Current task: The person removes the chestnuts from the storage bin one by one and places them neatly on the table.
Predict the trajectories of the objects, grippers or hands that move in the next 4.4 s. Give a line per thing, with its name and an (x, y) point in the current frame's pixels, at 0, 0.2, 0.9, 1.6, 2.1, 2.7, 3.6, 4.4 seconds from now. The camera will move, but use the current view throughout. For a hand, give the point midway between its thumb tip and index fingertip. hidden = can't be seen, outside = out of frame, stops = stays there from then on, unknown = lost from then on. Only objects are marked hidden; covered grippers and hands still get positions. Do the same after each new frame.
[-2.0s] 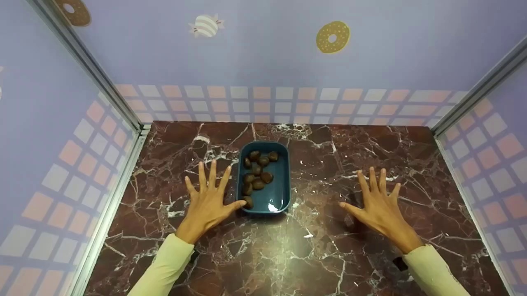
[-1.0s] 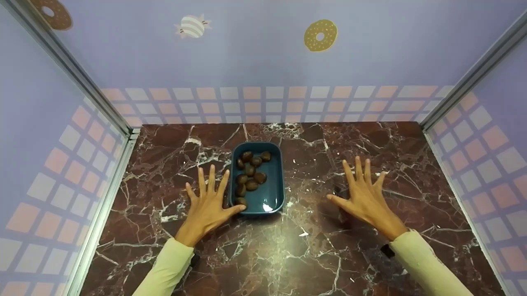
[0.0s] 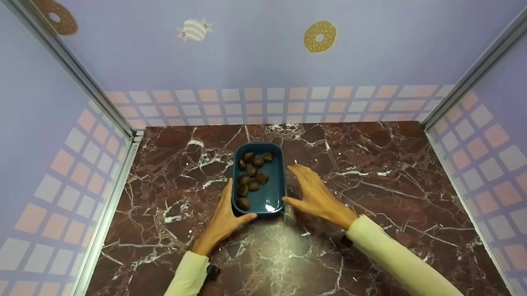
brown chestnut: (243, 203) (243, 203) (243, 203) (243, 203) (245, 204) (247, 203) (283, 187) (314, 186)
right hand: (284, 180) (273, 179) (257, 188) (245, 198) (242, 204) (245, 203) (280, 186) (309, 184)

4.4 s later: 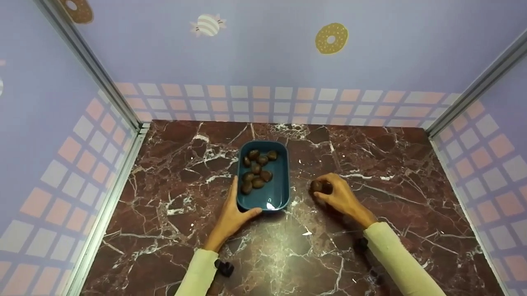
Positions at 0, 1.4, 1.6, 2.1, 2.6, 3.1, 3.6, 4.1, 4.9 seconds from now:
brown chestnut: (266, 176) (266, 176) (266, 176) (266, 176) (266, 176) (266, 176) (266, 175) (266, 174) (279, 171)
right hand: (312, 185) (312, 175) (304, 174) (287, 174) (272, 175) (266, 176) (264, 174) (263, 172) (276, 168)

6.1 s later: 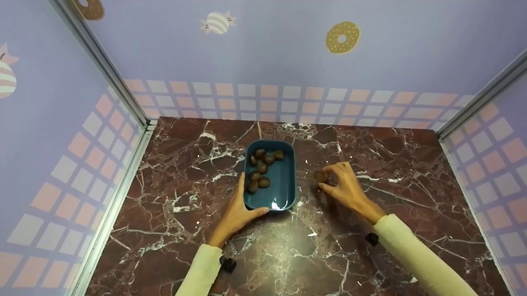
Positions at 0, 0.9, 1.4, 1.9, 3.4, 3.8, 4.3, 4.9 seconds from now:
brown chestnut: (321, 176) (337, 184) (339, 184) (338, 184) hidden (338, 185) stops
right hand: (318, 176) (334, 182) (336, 181) (337, 178) (293, 171) (282, 173) (268, 178) (261, 179)

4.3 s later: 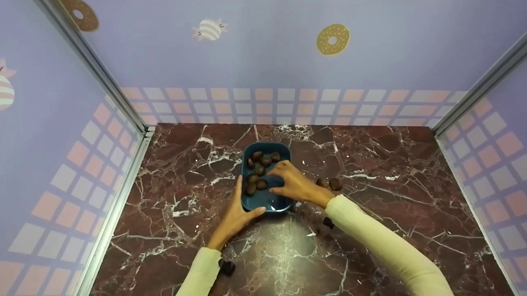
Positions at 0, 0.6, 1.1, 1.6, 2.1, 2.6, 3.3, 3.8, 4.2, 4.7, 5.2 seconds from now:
brown chestnut: (262, 184) (262, 184) (261, 185) (261, 185) (267, 182) (288, 178) (322, 177) (342, 176) (351, 181) (351, 185) (349, 186)
right hand: (265, 180) (259, 181) (260, 181) (259, 181) (265, 179) (286, 175) (320, 175) (340, 175) (350, 177) (349, 182) (343, 179)

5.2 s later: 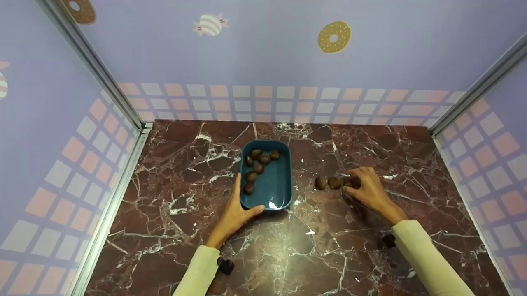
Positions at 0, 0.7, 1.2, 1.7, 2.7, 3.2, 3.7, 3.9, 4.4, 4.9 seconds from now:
brown chestnut: (249, 188) (249, 188) (249, 188) (249, 188) (249, 188) (249, 188) (251, 189) (253, 189) (271, 185) (289, 185)
right hand: (342, 177) (314, 174) (296, 175) (279, 179) (254, 184) (247, 185) (245, 189) (248, 188) (265, 184) (284, 184)

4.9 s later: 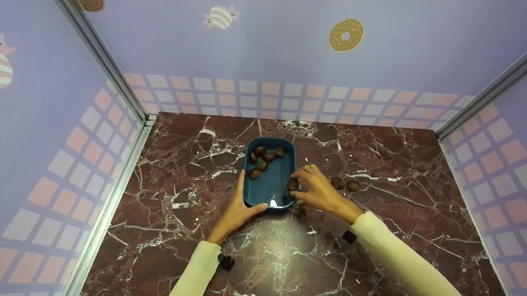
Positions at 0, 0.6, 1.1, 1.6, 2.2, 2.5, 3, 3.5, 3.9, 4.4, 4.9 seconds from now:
brown chestnut: (293, 184) (317, 192) (329, 200) (333, 198) (326, 198) (324, 200) (324, 200) (324, 200) (324, 200) hidden hidden
right hand: (288, 182) (312, 190) (324, 197) (329, 195) (321, 196) (322, 192) (315, 181) (298, 175) (285, 173) (272, 174) (260, 170)

